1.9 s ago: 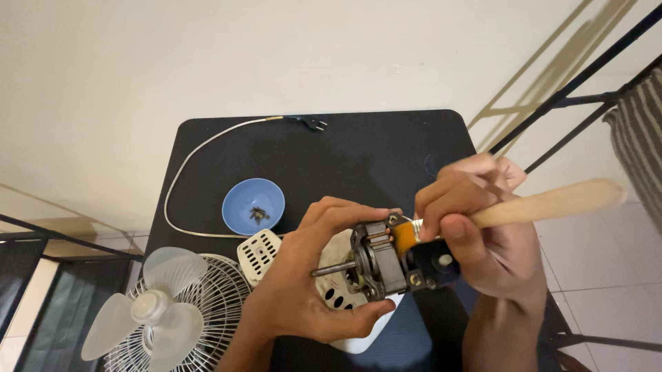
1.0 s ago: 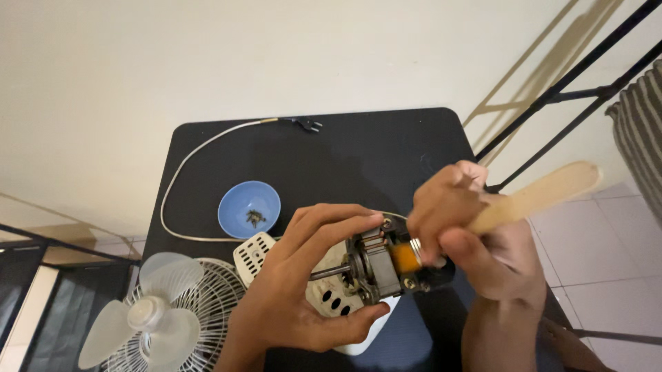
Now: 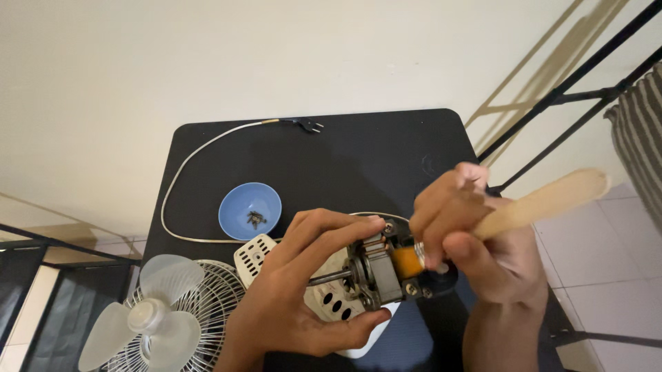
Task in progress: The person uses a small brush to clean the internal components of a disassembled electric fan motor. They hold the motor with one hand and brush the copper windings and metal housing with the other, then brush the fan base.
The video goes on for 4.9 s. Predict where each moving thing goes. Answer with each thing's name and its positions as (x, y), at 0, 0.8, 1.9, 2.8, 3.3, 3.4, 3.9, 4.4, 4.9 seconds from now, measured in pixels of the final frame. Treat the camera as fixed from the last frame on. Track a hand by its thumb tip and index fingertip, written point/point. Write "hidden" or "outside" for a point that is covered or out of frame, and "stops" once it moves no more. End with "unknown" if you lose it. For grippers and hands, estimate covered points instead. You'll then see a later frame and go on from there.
wooden-handled paintbrush: (501, 220) (498, 214) (505, 221) (505, 236) (499, 241) (499, 239) (499, 236) (503, 218) (493, 176)
right hand: (447, 239)/(431, 260) (438, 224)/(424, 242) (447, 241)/(427, 250) (453, 257)/(436, 272) (441, 260)/(429, 280) (447, 261)/(433, 279) (435, 251)/(427, 259) (449, 245)/(434, 243) (489, 177)/(478, 187)

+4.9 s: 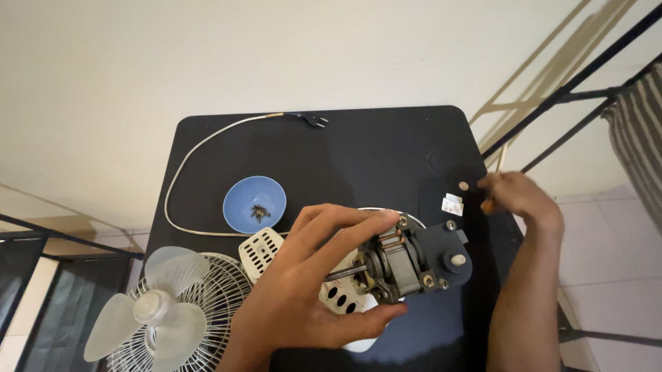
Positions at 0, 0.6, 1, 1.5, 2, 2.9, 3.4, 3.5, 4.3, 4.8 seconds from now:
wooden-handled paintbrush: (498, 176) (494, 174) (533, 134) (518, 193) (517, 207) (524, 225) (524, 216) (521, 213) (524, 225) (518, 234)
left hand: (397, 312)/(392, 216) (400, 312)/(388, 214) (400, 316)/(392, 219) (398, 316)/(395, 222) (396, 320)/(392, 225) (399, 319)/(393, 222) (401, 320)/(393, 223) (402, 323)/(393, 223) stops
right hand: (494, 176)/(482, 186) (492, 175)/(492, 186) (534, 122)/(489, 141) (461, 215)/(441, 229) (465, 243)/(452, 245) (483, 258)/(447, 254) (486, 242)/(455, 239) (469, 234)/(448, 238) (468, 244)/(450, 257) (485, 266)/(456, 275)

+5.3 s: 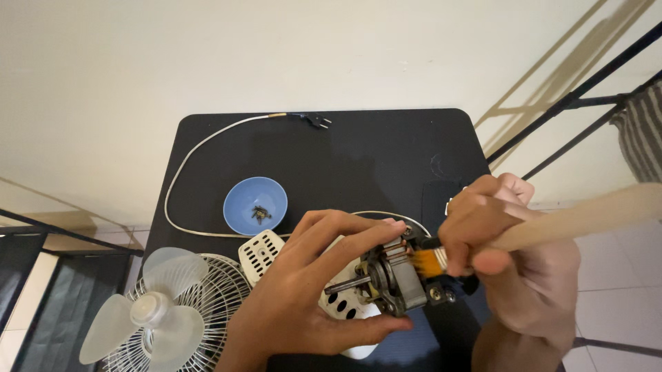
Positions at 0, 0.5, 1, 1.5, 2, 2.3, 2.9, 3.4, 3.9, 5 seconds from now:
wooden-handled paintbrush: (534, 230) (518, 228) (533, 247) (527, 227) (524, 236) (530, 241) (521, 217) (528, 244) (529, 225) (538, 261)
right hand: (487, 259)/(454, 257) (456, 261)/(443, 264) (483, 263)/(452, 267) (461, 252)/(432, 250) (472, 271)/(445, 267) (504, 284)/(459, 281) (458, 250)/(438, 252) (469, 264)/(446, 264) (457, 242)/(441, 237) (508, 309)/(457, 291)

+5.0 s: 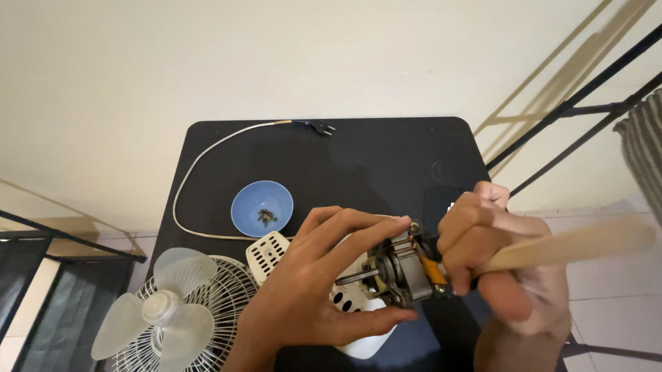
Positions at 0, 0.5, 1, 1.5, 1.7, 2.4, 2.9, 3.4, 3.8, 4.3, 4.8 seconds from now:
wooden-handled paintbrush: (533, 252) (523, 261) (516, 232) (515, 229) (513, 254) (509, 244) (516, 241) (515, 232) (520, 222) (508, 226) (511, 228)
right hand: (505, 293)/(458, 283) (477, 296)/(450, 282) (440, 264)/(439, 237) (453, 250)/(440, 245) (463, 273)/(446, 266) (445, 274)/(437, 263) (450, 258)/(439, 253) (453, 250)/(441, 241) (464, 257)/(451, 241) (478, 269)/(457, 256) (458, 254)/(450, 243)

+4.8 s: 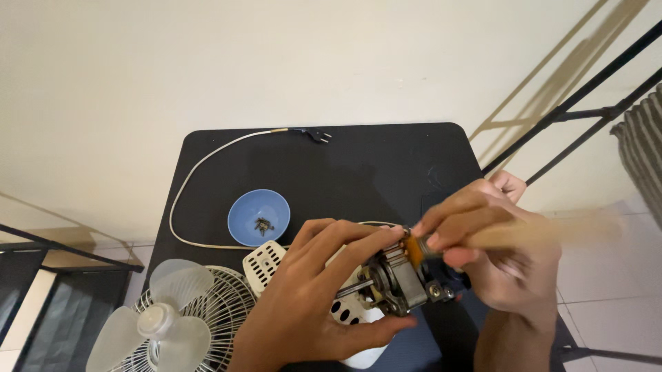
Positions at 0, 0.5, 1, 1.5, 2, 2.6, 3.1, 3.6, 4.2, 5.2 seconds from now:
wooden-handled paintbrush: (507, 237) (503, 217) (513, 246) (521, 236) (513, 228) (507, 237) (513, 238) (522, 255) (506, 236) (521, 266)
right hand: (455, 264)/(447, 252) (459, 259)/(445, 246) (455, 280)/(445, 263) (452, 258)/(446, 243) (454, 253)/(446, 238) (441, 258)/(439, 245) (445, 266)/(444, 253) (464, 287)/(453, 271) (458, 281)/(443, 258) (455, 284)/(447, 267)

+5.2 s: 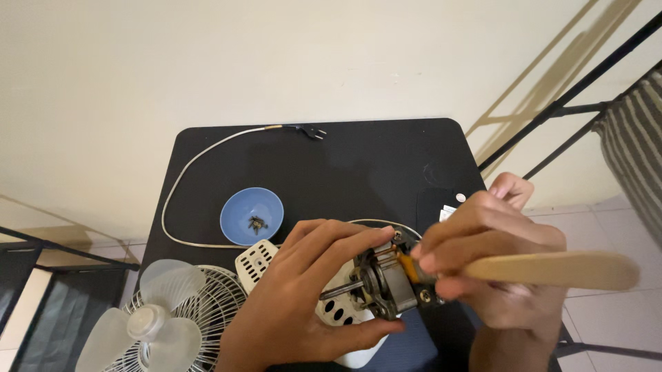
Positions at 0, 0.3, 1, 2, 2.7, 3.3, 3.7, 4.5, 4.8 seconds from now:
wooden-handled paintbrush: (512, 269) (515, 248) (526, 264) (502, 287) (509, 257) (503, 264) (502, 248) (505, 268) (504, 257)
left hand: (397, 332)/(388, 229) (399, 334)/(389, 232) (400, 336)/(391, 234) (391, 325)/(383, 237) (397, 334)/(386, 246) (397, 330)/(376, 228) (393, 326)/(369, 225) (397, 333)/(366, 224) (394, 333)/(360, 207)
right hand: (445, 289)/(438, 270) (447, 276)/(442, 265) (466, 279)/(462, 264) (435, 291)/(432, 275) (437, 284)/(439, 263) (457, 273)/(450, 255) (448, 266)/(446, 249) (447, 282)/(449, 260) (431, 278)/(433, 257)

